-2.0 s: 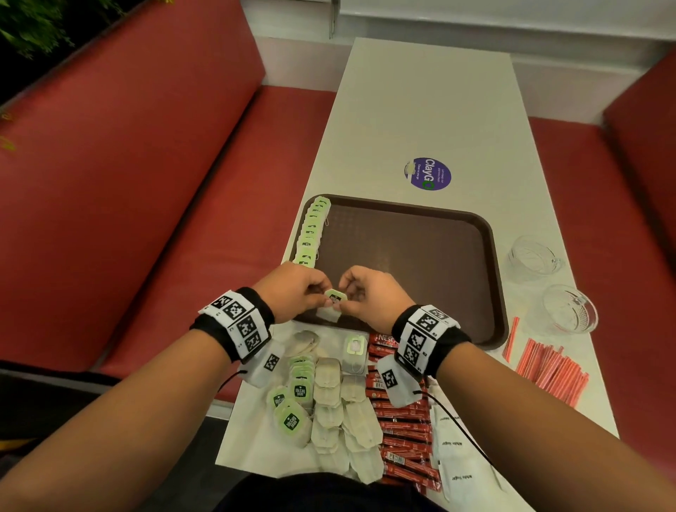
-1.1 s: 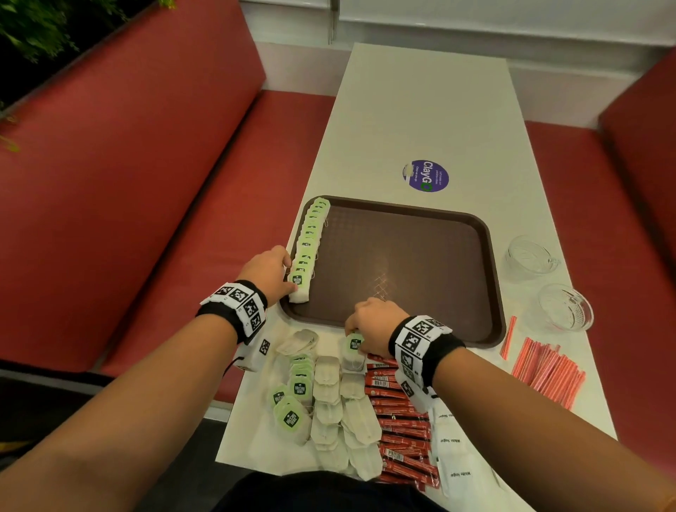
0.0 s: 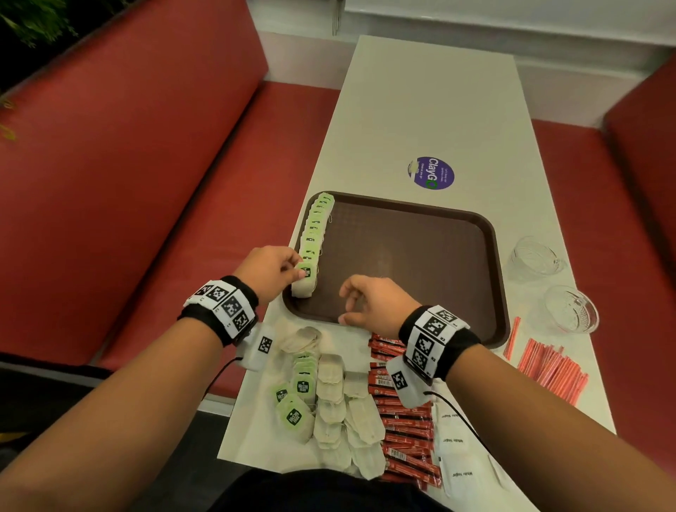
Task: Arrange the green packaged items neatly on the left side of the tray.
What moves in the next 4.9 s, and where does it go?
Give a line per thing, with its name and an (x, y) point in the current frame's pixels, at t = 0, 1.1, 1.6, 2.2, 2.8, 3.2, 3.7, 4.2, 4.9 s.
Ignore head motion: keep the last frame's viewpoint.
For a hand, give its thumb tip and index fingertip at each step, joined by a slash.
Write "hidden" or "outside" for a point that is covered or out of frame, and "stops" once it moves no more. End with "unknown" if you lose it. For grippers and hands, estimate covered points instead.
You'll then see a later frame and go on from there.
bunch of green-tagged tea bags: (305, 364) (307, 359) (318, 355) (354, 319) (382, 296) (374, 277) (392, 261) (407, 258) (402, 249)
green-tagged tea bag: hidden hidden hidden hidden (336, 290) (348, 279) (351, 242) (342, 207) (344, 214)
left hand: (304, 272)/(300, 270) (312, 339)/(306, 332) (318, 349)/(318, 342) (346, 322)/(341, 312) (329, 280)/(330, 281) (343, 273)/(345, 276) (342, 244)/(338, 246) (339, 208)/(332, 201) (366, 197)/(358, 198)
right hand: (338, 320)/(341, 299) (325, 404)/(321, 358) (315, 373)/(318, 330) (337, 322)/(350, 330) (367, 289)/(357, 292) (347, 285)/(349, 281) (376, 254)/(372, 257) (401, 261)/(395, 255) (386, 245)/(387, 248)

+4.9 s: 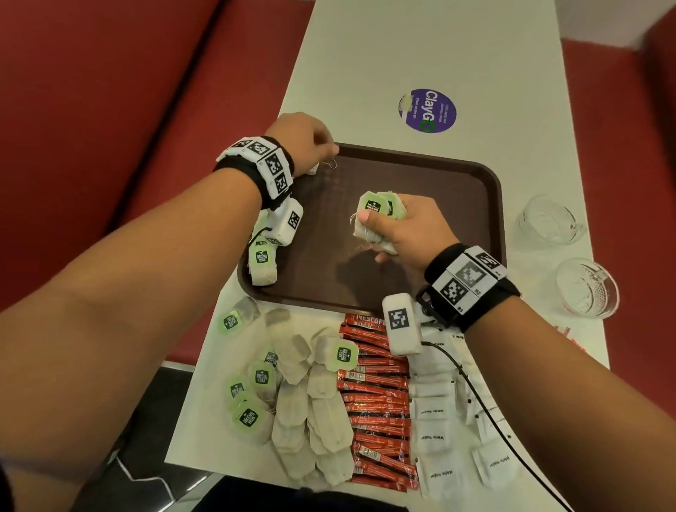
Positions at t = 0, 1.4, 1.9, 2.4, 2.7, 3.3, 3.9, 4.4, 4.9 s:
bunch of green-tagged tea bags: (379, 216) (382, 210) (382, 210) (379, 205) (380, 203) (376, 208) (379, 211) (378, 206) (376, 196)
green-tagged tea bag: hidden hidden hidden (362, 195) (344, 148) (306, 172) (308, 178) (306, 178) (302, 178)
left hand: (338, 145)/(329, 147) (310, 155)/(304, 147) (322, 161)/(303, 161) (362, 179)/(364, 175) (333, 131)/(336, 130) (303, 156)/(303, 157) (314, 170)/(303, 161) (371, 187)/(369, 182) (335, 152)/(337, 150)
right hand: (359, 212)/(362, 214) (370, 211)/(369, 219) (366, 212)/(368, 213) (352, 205)/(358, 207) (361, 203)/(360, 199) (367, 207)/(362, 206) (366, 210)/(367, 211) (358, 205)/(361, 204) (356, 193)/(357, 203)

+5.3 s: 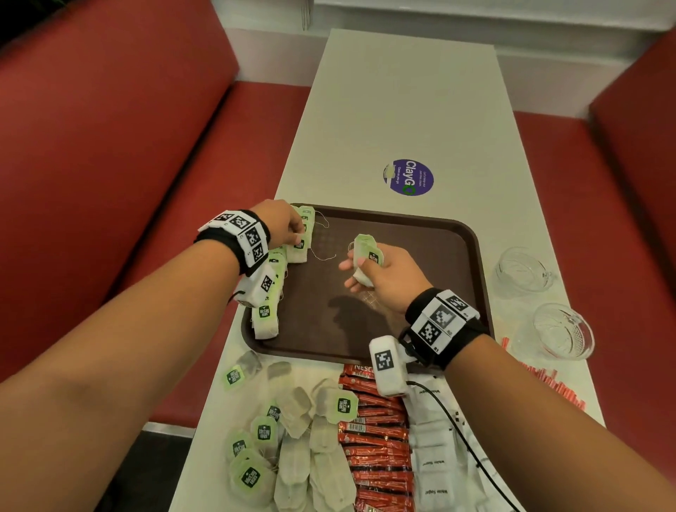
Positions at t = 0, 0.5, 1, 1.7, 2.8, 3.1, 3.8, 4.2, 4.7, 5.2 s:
bunch of green-tagged tea bags: (367, 258) (362, 263) (362, 262) (356, 263) (340, 261) (332, 258) (331, 244) hidden hidden hidden
green-tagged tea bag: hidden hidden hidden (330, 239) (304, 255) (300, 252) (287, 254) hidden hidden hidden
green-tagged tea bag: hidden hidden hidden hidden hidden hidden (314, 244) (292, 249) (296, 256) (302, 265)
left hand: (302, 239)/(301, 231) (307, 225)/(295, 217) (328, 220)/(312, 226) (323, 228)/(319, 229) (309, 244)/(295, 235) (304, 231)/(294, 232) (321, 231)/(314, 229) (292, 235)/(293, 234) (298, 237)/(293, 229) (315, 248)/(295, 248)
right hand: (357, 253)/(348, 257) (347, 261)/(349, 268) (343, 264)/(351, 265) (341, 259)/(342, 274) (341, 268)/(326, 264) (328, 257)/(318, 256) (312, 248)/(316, 251) (336, 252)/(330, 257) (340, 256)/(335, 264) (334, 255)/(330, 260)

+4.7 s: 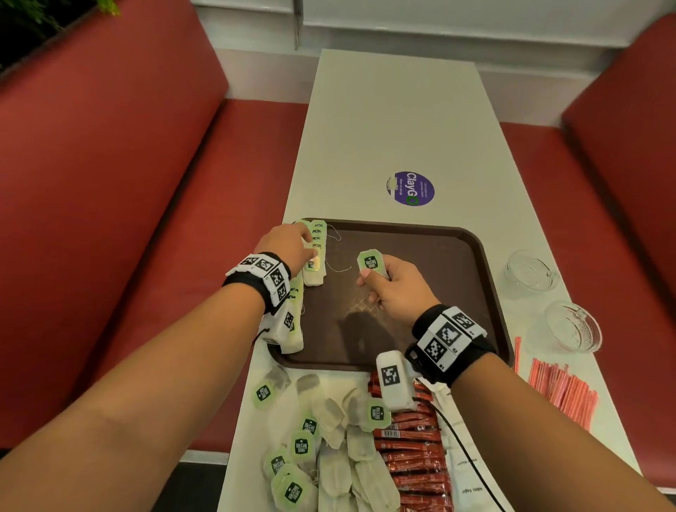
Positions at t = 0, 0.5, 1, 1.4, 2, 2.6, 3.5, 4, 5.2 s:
green-tagged tea bag: (371, 265) (364, 264) (354, 258) (319, 250) (317, 281) (316, 284) (316, 284) (316, 284) hidden
green-tagged tea bag: hidden hidden hidden hidden hidden hidden hidden (337, 343) (316, 287)
green-tagged tea bag: hidden hidden hidden hidden hidden hidden (359, 371) (373, 328) (380, 320)
left hand: (315, 251)/(310, 244) (332, 261)/(312, 262) (351, 234)/(347, 246) (320, 246)/(317, 239) (330, 269)/(309, 254) (343, 356)/(339, 345) (352, 377)/(350, 374) (335, 341)/(340, 339) (322, 268)/(310, 269)
right hand: (364, 268)/(360, 276) (358, 267)/(354, 272) (351, 262)/(348, 272) (343, 296)/(344, 286) (363, 423)/(372, 391) (375, 396)/(370, 389) (333, 392)/(352, 376) (350, 339)/(351, 334) (379, 333)/(376, 330)

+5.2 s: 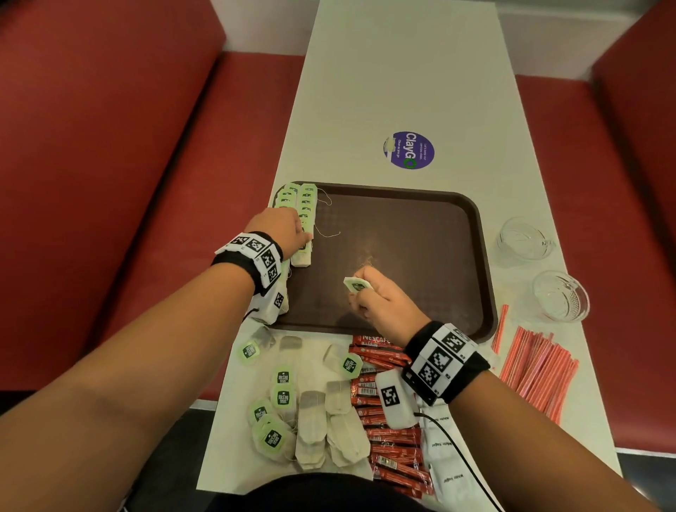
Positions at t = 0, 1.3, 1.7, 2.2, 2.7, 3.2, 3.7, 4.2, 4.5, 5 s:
green-tagged tea bag: (357, 285) (330, 253) (299, 264) (306, 264) hidden hidden hidden hidden hidden hidden
green-tagged tea bag: hidden (355, 274) (358, 281) (359, 284) (354, 283) (331, 266) (299, 266) (304, 268) (298, 264) (297, 262)
left hand: (308, 233)/(296, 234) (319, 245)/(320, 245) (297, 250)/(297, 249) (315, 246)/(301, 239) (352, 262)/(345, 258) (324, 257)/(324, 258) (299, 257)/(298, 256) (312, 257)/(295, 243) (297, 252)/(281, 250) (262, 349)/(236, 331)
right hand: (356, 298)/(353, 295) (337, 273)/(339, 277) (355, 286)/(355, 288) (354, 287)/(354, 291) (344, 285)/(348, 278) (332, 302)/(348, 278) (337, 371)/(355, 354) (351, 367)/(356, 361) (348, 353)/(344, 356) (340, 358)/(346, 355)

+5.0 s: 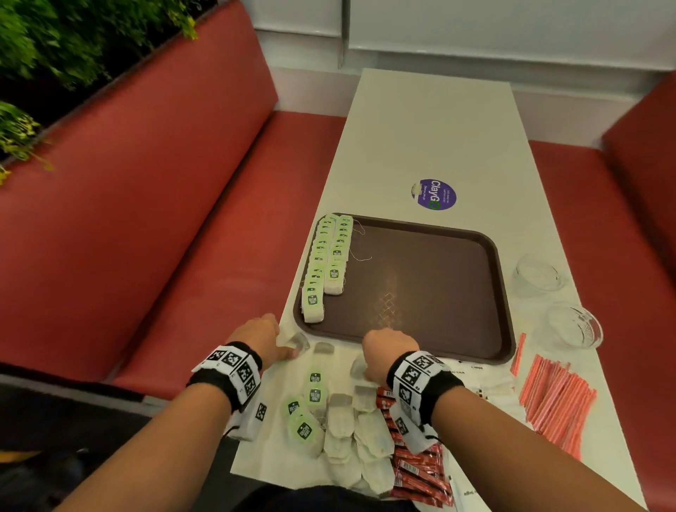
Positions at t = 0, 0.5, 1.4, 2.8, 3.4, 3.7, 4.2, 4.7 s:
green-tagged tea bag: (293, 344) (275, 318) (346, 298) (338, 278) hidden hidden hidden hidden
green-tagged tea bag: (360, 367) (362, 335) (366, 304) (379, 295) (357, 283) (334, 295) (335, 300) (331, 293)
green-tagged tea bag: (364, 398) (364, 398) (364, 398) (364, 398) (364, 398) (364, 397) (365, 389) (366, 353)
left hand: (297, 353)/(276, 335) (280, 320)/(279, 319) (348, 307)/(347, 297) (355, 281)/(349, 276) (357, 274)/(359, 275) (338, 288)/(336, 285) (347, 289)/(330, 277) (329, 331)/(328, 328)
right hand: (369, 365)/(375, 362) (367, 337)/(361, 338) (344, 307)/(350, 311) (373, 291)/(376, 289) (357, 320)/(368, 287) (360, 401)/(361, 369) (365, 389)/(362, 380) (364, 354)/(375, 358)

